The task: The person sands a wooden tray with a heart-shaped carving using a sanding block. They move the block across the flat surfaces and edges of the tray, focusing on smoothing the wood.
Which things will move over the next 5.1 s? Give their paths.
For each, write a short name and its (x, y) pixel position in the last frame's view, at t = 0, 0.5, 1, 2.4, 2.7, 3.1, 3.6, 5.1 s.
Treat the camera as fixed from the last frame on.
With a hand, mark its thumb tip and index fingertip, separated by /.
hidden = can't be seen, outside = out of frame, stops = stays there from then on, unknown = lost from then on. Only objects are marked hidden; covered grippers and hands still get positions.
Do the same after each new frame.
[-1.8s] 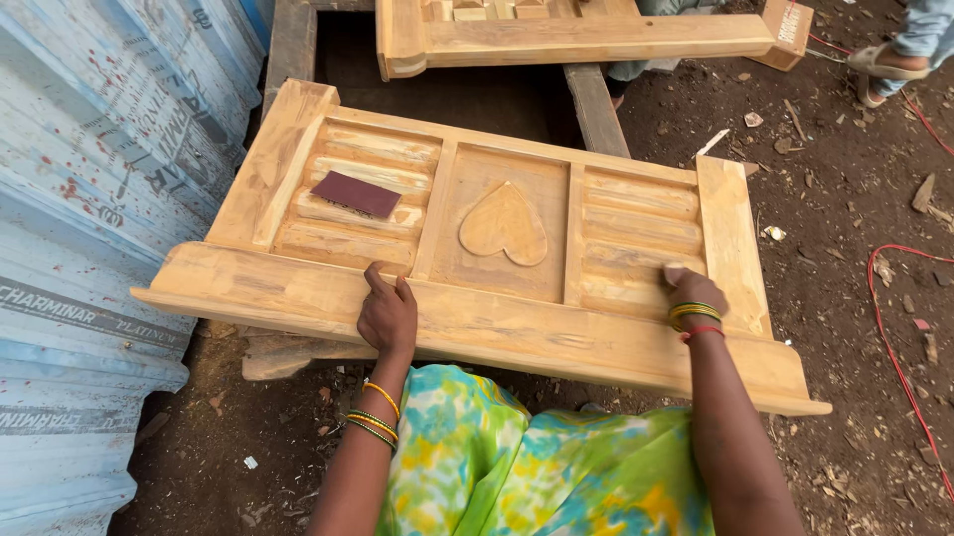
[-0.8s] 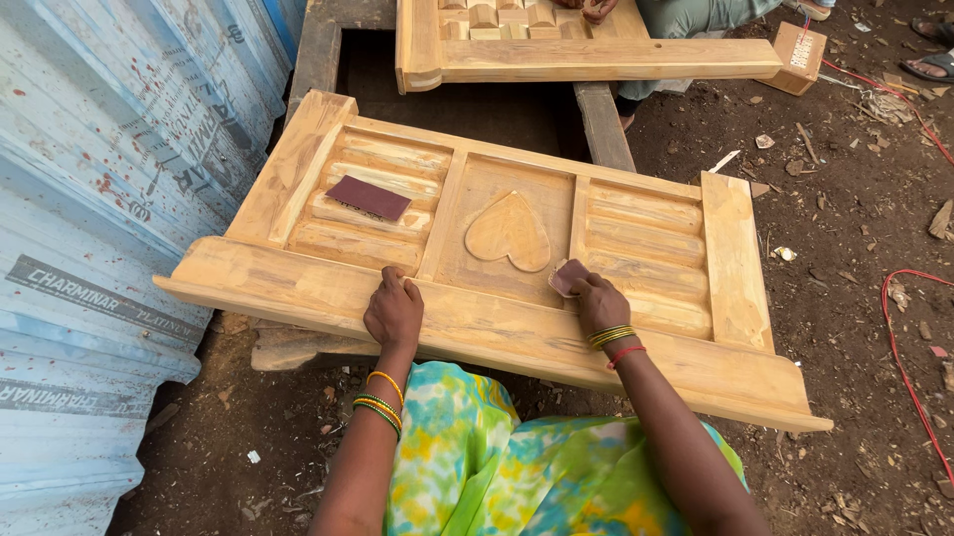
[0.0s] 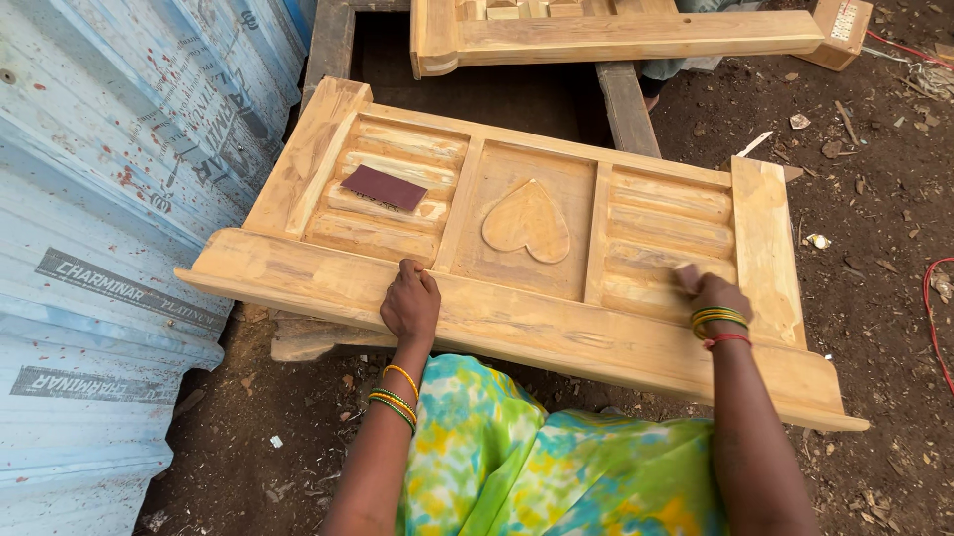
small folded maroon sandpaper: (687, 278) (655, 278) (610, 277) (680, 286) (630, 279) (628, 288) (642, 291) (628, 278)
right hand: (683, 294)/(692, 287) (659, 291)/(663, 288) (623, 290)/(628, 286) (678, 299)/(678, 290) (651, 290)/(645, 289) (656, 299)/(649, 295) (670, 305)/(663, 299) (631, 290)/(635, 288)

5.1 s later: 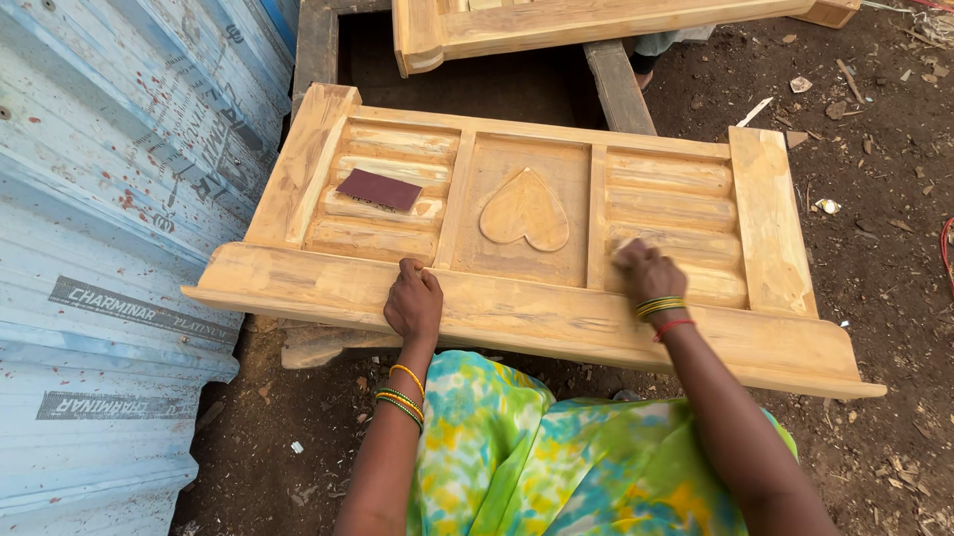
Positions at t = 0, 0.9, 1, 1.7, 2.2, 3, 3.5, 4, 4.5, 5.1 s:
small folded maroon sandpaper: (630, 253) (666, 216) (723, 217) (626, 220) (602, 217) (707, 224) (674, 225) (672, 224) (680, 222) (659, 227)
right hand: (634, 266)/(639, 263) (669, 231)/(662, 229) (716, 232)/(712, 226) (637, 238)/(628, 235) (627, 234)/(619, 235) (708, 238)/(699, 233) (679, 241)/(670, 235) (676, 240)/(667, 231) (690, 238)/(681, 226) (662, 251)/(655, 229)

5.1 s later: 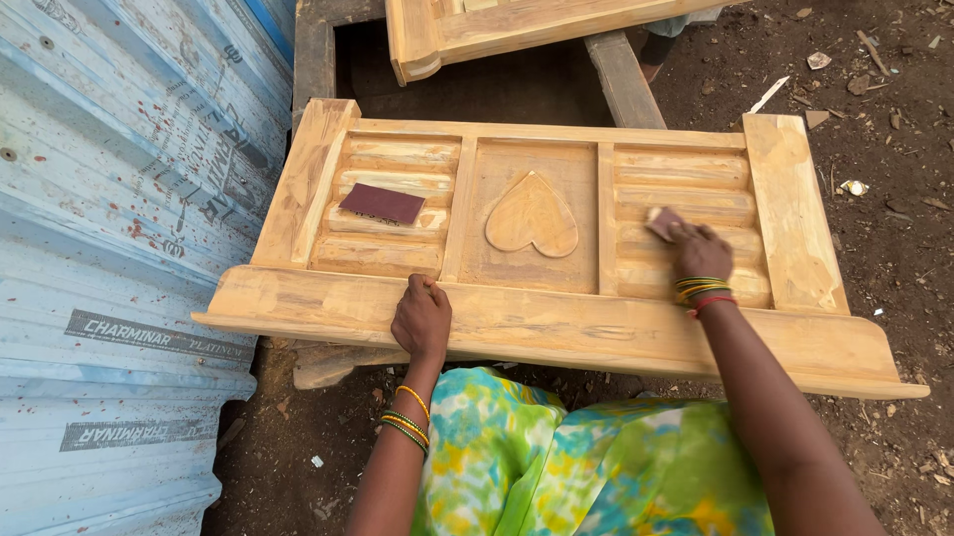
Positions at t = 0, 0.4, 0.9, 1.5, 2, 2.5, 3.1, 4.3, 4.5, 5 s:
small folded maroon sandpaper: (665, 223) (627, 225) (663, 214) (618, 229) (652, 219) (618, 228) (689, 218) (644, 216) (607, 222) (615, 221)
right hand: (669, 248)/(662, 226) (650, 248)/(642, 225) (657, 234)/(654, 212) (645, 247)/(639, 221) (653, 241)/(650, 220) (655, 244)/(646, 223) (673, 236)/(672, 214) (644, 239)/(644, 218) (634, 241)/(632, 221) (643, 241)/(637, 221)

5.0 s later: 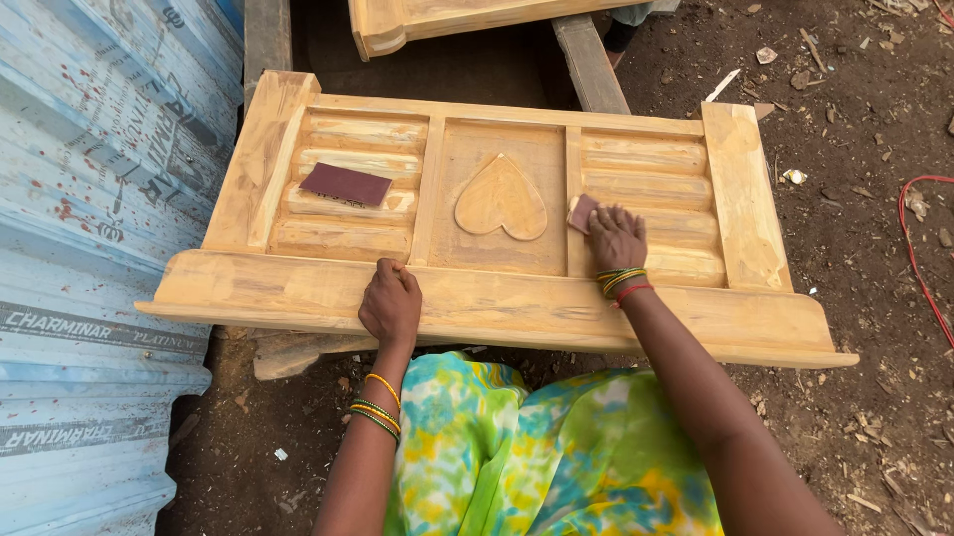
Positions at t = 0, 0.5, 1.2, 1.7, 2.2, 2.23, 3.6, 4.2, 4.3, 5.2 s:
small folded maroon sandpaper: (583, 213) (625, 205) (568, 218) (604, 219) (601, 211) (616, 209) (635, 209) (625, 207) (575, 215) (668, 212)
right hand: (610, 233)/(604, 214) (616, 225)/(615, 211) (595, 231)/(588, 210) (631, 233)/(626, 216) (618, 229)/(611, 219) (629, 227)/(621, 218) (650, 222)/(644, 218) (631, 222)/(630, 218) (600, 223)/(598, 219) (679, 218)/(672, 216)

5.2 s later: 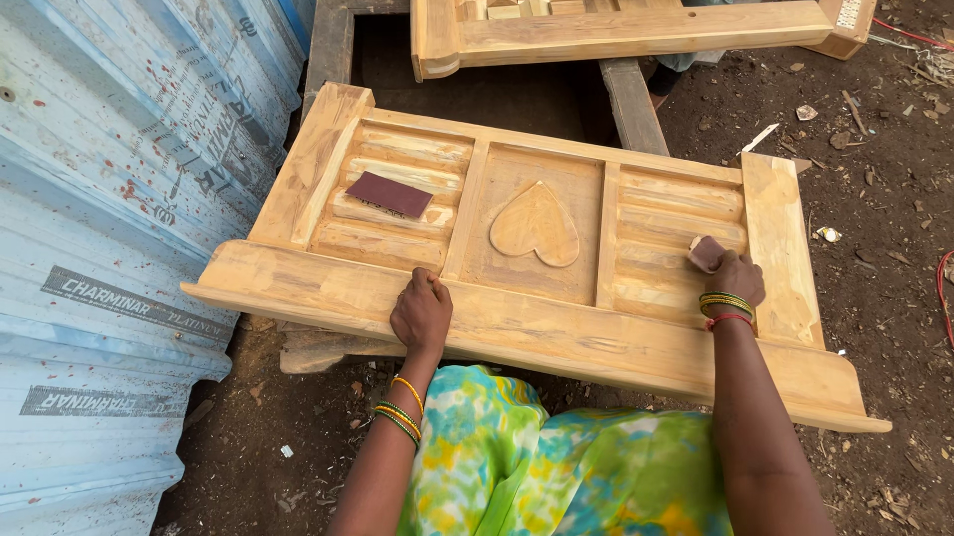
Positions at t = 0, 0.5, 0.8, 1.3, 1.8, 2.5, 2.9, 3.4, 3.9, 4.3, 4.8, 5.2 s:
small folded maroon sandpaper: (707, 255) (699, 246) (626, 254) (623, 251) (640, 250) (632, 247) (674, 247) (698, 256) (650, 249) (629, 246) (642, 248) (686, 255)
right hand: (718, 262)/(711, 260) (705, 260)/(701, 254) (659, 263)/(650, 258) (656, 264)/(645, 256) (661, 261)/(657, 255) (654, 259)/(644, 252) (687, 254)/(682, 256) (717, 262)/(709, 260) (680, 263)/(662, 253) (653, 259)/(635, 254) (661, 262)/(644, 253) (689, 257)/(678, 252)

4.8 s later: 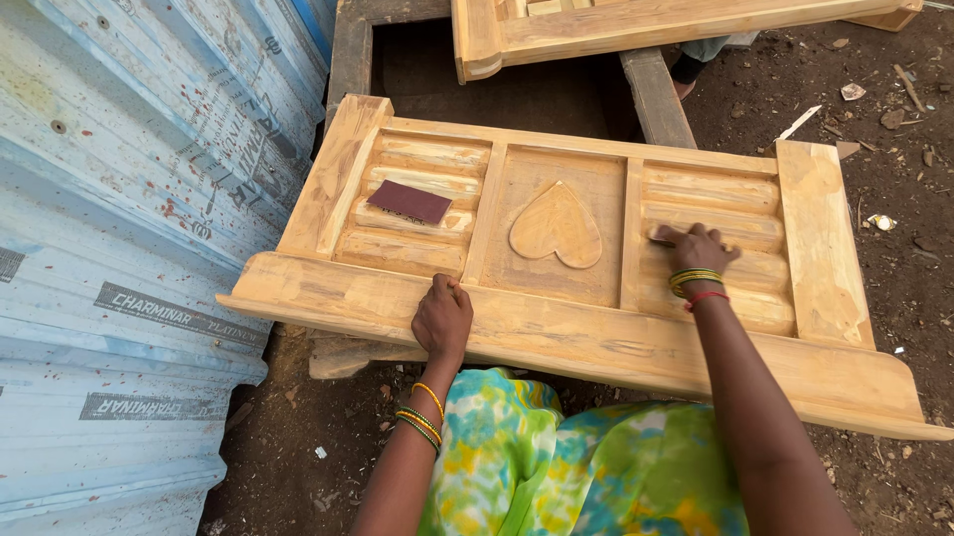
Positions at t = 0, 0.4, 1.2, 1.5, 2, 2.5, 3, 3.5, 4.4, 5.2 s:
small folded maroon sandpaper: (665, 235) (712, 240) (654, 236) (720, 244) (678, 240) (637, 240) (671, 245) (694, 244) (665, 240) (738, 249)
right hand: (686, 248)/(666, 239) (715, 242)/(703, 237) (672, 240)/(659, 239) (721, 243)/(713, 242) (691, 243)/(681, 241) (658, 234)/(661, 236) (680, 245)/(679, 251) (701, 244)/(703, 250) (672, 240)/(669, 244) (738, 245)/(735, 251)

